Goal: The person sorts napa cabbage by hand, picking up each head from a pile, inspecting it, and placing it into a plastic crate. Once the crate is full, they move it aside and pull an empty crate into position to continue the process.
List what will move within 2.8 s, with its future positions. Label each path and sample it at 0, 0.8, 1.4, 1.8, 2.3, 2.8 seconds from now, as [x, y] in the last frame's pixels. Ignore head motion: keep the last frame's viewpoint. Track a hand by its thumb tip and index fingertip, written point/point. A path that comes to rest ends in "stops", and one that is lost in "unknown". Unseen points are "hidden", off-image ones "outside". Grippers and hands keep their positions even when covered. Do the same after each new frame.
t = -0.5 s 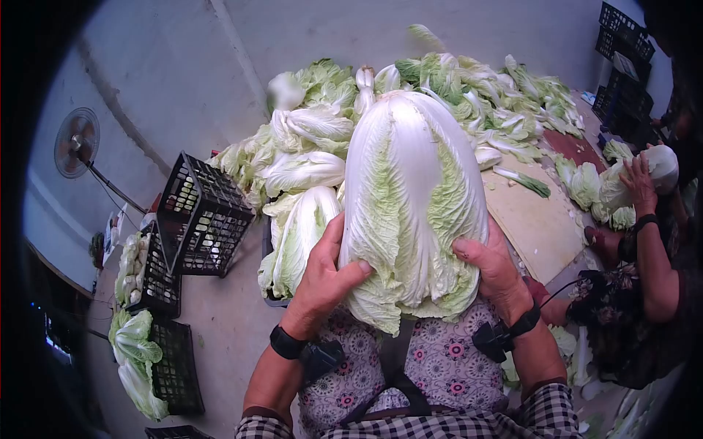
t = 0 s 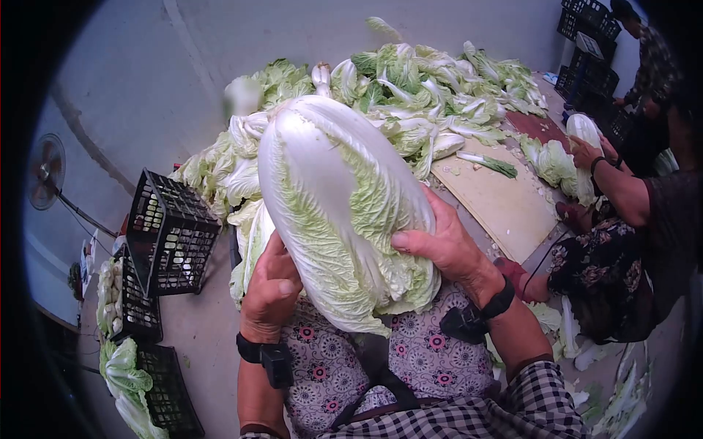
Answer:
large whole napa cabbage: [347, 214] [327, 217] [487, 170] [505, 190] [503, 196] [518, 220]
left hand: [289, 286]/[300, 216] [284, 260]/[288, 227] [274, 253]/[285, 226] [288, 249]/[295, 228] [316, 251]/[315, 237] [325, 265]/[325, 247]
right hand: [397, 240]/[390, 184] [353, 307]/[362, 205] [481, 203]/[471, 174] [506, 211]/[509, 200] [502, 215]/[508, 213] [470, 367]/[468, 362]

